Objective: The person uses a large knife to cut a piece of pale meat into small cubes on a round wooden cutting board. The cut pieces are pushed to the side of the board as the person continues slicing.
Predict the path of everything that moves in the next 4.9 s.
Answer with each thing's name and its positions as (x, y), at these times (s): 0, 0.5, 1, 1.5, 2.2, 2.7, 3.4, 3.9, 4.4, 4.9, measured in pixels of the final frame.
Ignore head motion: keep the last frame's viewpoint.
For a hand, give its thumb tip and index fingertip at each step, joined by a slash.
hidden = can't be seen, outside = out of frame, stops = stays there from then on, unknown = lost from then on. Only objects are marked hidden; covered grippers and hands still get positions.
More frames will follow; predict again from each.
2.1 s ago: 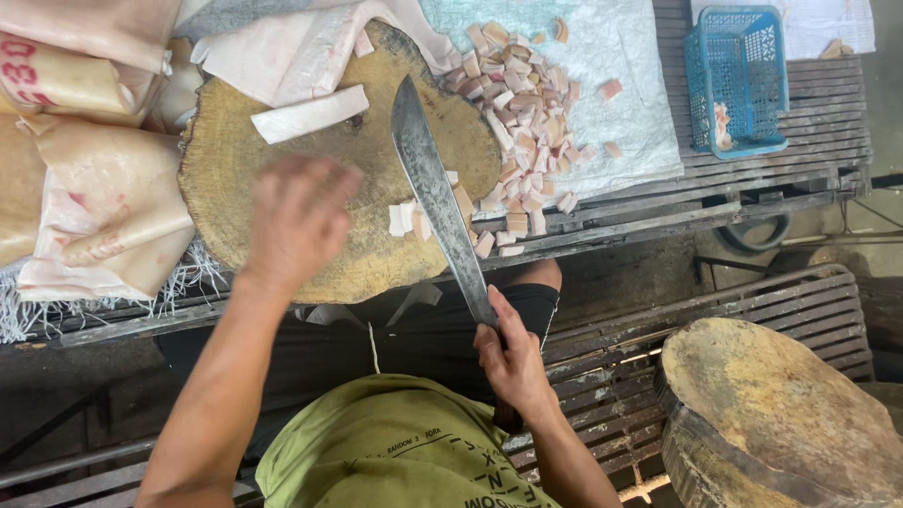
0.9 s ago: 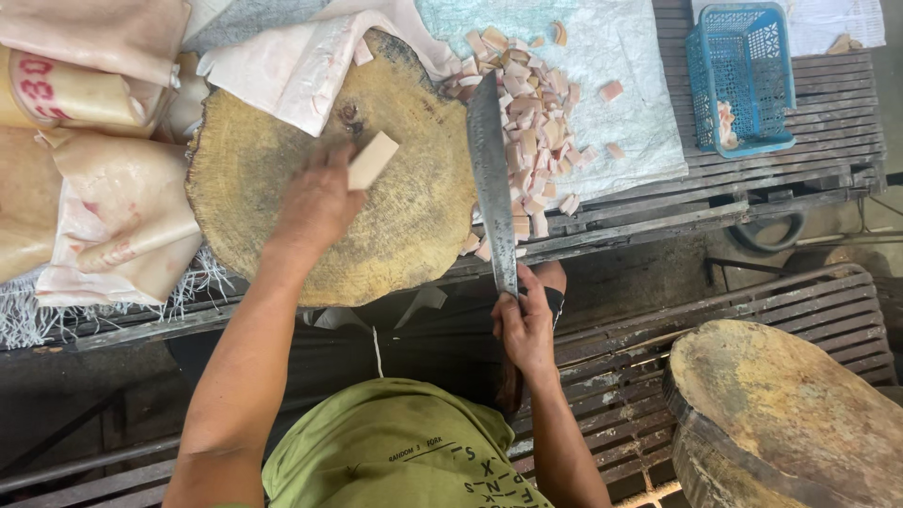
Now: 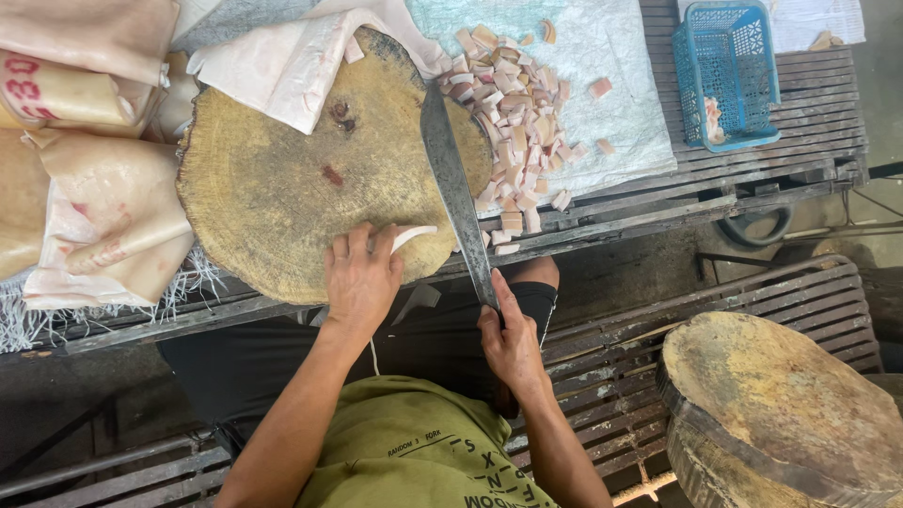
large knife: (460, 209) (467, 202) (490, 189) (453, 196) (457, 198) (451, 199) (509, 201) (461, 200) (425, 236) (444, 233)
narrow strip of pale pork skin: (399, 237) (418, 227) (404, 234) (400, 234) (391, 239) (392, 238) (388, 241) (378, 272) (381, 254) (337, 201)
left hand: (391, 257)/(388, 228) (416, 247)/(415, 217) (374, 268)/(381, 236) (358, 266)/(382, 239) (355, 265)/(382, 239) (367, 261)/(387, 235) (375, 258)/(379, 239) (389, 284)/(380, 267) (389, 263)/(385, 243) (350, 209)/(338, 188)
right hand: (490, 313)/(500, 269) (488, 307)/(501, 264) (501, 308)/(512, 270) (487, 318)/(494, 278) (499, 319)/(511, 281) (497, 326)/(507, 288) (513, 350)/(542, 323) (496, 334)/(513, 302) (474, 329)/(476, 287) (493, 339)/(498, 296)

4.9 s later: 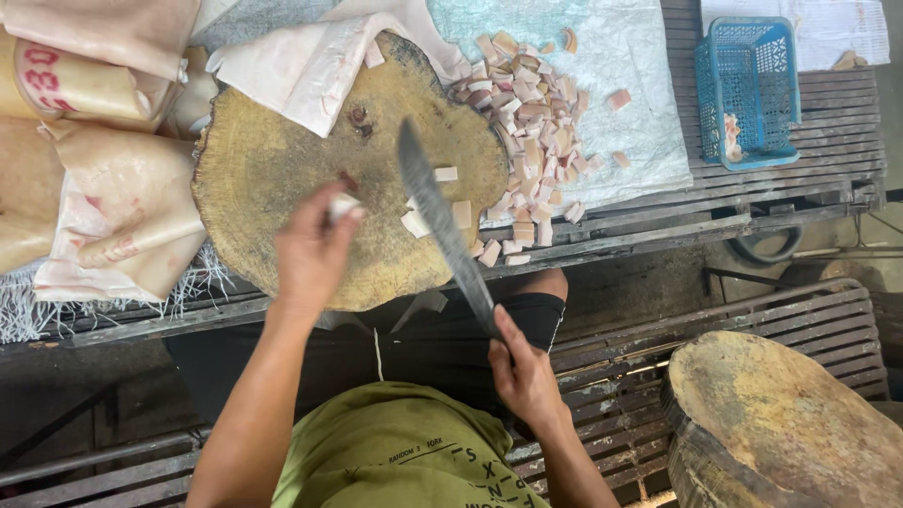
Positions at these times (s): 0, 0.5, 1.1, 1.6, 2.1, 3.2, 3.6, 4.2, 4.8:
large knife: (449, 240) (537, 163) (478, 202) (480, 205) (411, 140) outside (487, 106) (403, 214) (427, 217)
narrow strip of pale pork skin: (343, 207) (463, 141) hidden hidden hidden hidden hidden hidden hidden
wide sheet of pale pork skin: (317, 61) (317, 61) (315, 50) (325, 16) outside outside (344, 141) (361, 197) (360, 202)
left hand: (355, 215)/(345, 194) (470, 148)/(465, 123) (308, 100)/(310, 117) (259, 35)/(244, 37) (281, 27)/(284, 2) (298, 19)/(312, 23) (371, 240)/(387, 197) (327, 271)/(230, 282) (367, 280)/(369, 249)
right hand: (495, 348)/(502, 306) (551, 252)/(565, 225) (488, 284)/(497, 257) (487, 288)/(495, 260) (427, 220)/(432, 188) (410, 71)/(417, 39) (508, 206)/(511, 159) (486, 292)/(474, 257) (482, 307)/(481, 260)

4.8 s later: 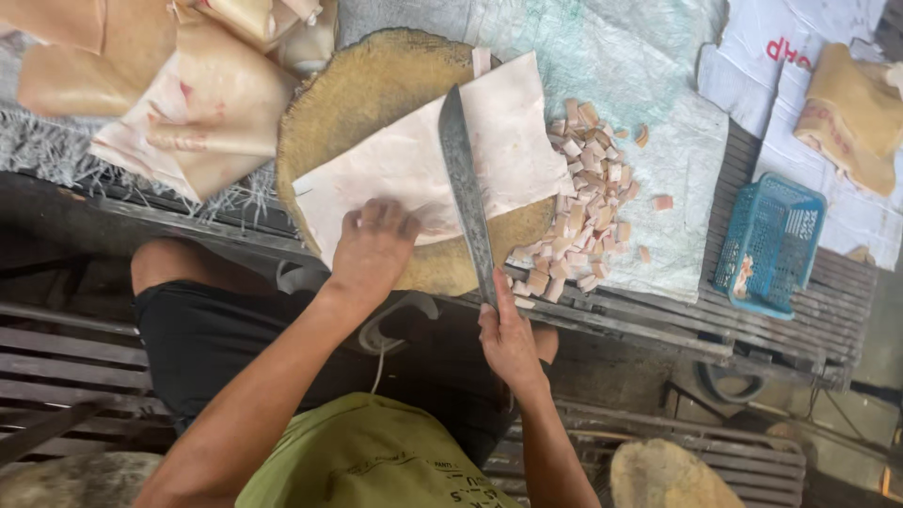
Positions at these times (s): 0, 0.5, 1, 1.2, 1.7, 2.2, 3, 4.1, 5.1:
large knife: (470, 209) (429, 219) (504, 196) (685, 288) (457, 224) (444, 195) (434, 207) (590, 209) (455, 216)
wide sheet of pale pork skin: (430, 162) (318, 159) (308, 181) (307, 182) (316, 194) (304, 185) (234, 116) (353, 179) (371, 198)
left hand: (395, 241)/(408, 215) (326, 252)/(343, 226) (329, 255)/(347, 234) (329, 258)/(348, 234) (322, 261)/(330, 239) (320, 273)/(327, 250) (278, 176)/(271, 144) (377, 258)/(395, 237) (382, 269)/(387, 243)
right hand: (485, 308)/(501, 265) (444, 327)/(459, 289) (486, 330)/(514, 297) (523, 357)/(576, 366) (458, 346)/(479, 307) (461, 322)/(483, 282) (462, 306)/(472, 266) (512, 356)/(559, 338) (457, 335)/(481, 299)

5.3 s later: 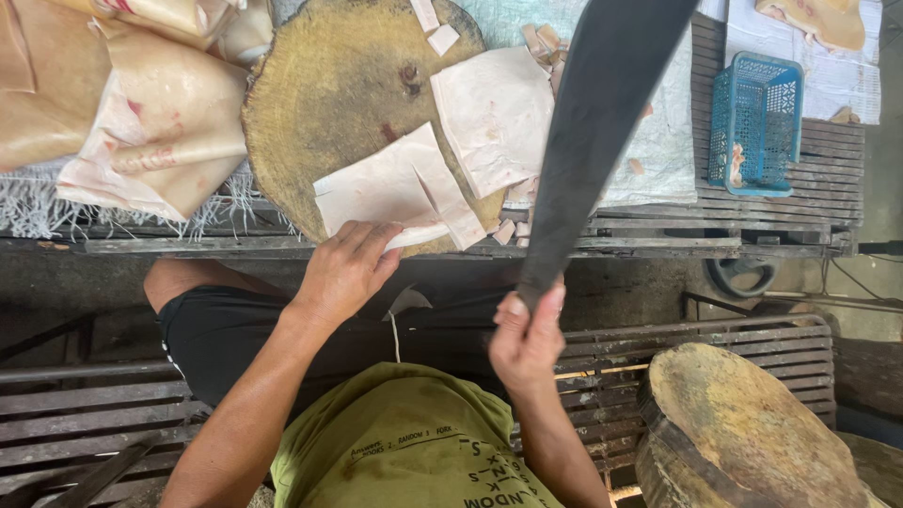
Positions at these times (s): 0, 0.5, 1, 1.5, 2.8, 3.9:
large knife: (581, 162) (516, 170) (559, 169) (567, 169) (481, 173) (431, 209)
wide sheet of pale pork skin: (395, 193) (406, 162) (443, 148) (443, 148) (422, 195) (389, 224)
rectangular strip of pale pork skin: (446, 190) (446, 190) (451, 155) (482, 84) (364, 70) (364, 70)
left hand: (395, 253)/(393, 227) (427, 235)/(421, 210) (458, 237)/(480, 221) (483, 112)/(479, 61) (368, 195)/(346, 166) (360, 208)/(346, 181)
right hand: (508, 303)/(548, 272) (509, 286)/(533, 245) (541, 271)/(566, 234) (541, 268)/(566, 233) (505, 289)/(520, 250) (471, 315)/(477, 269)

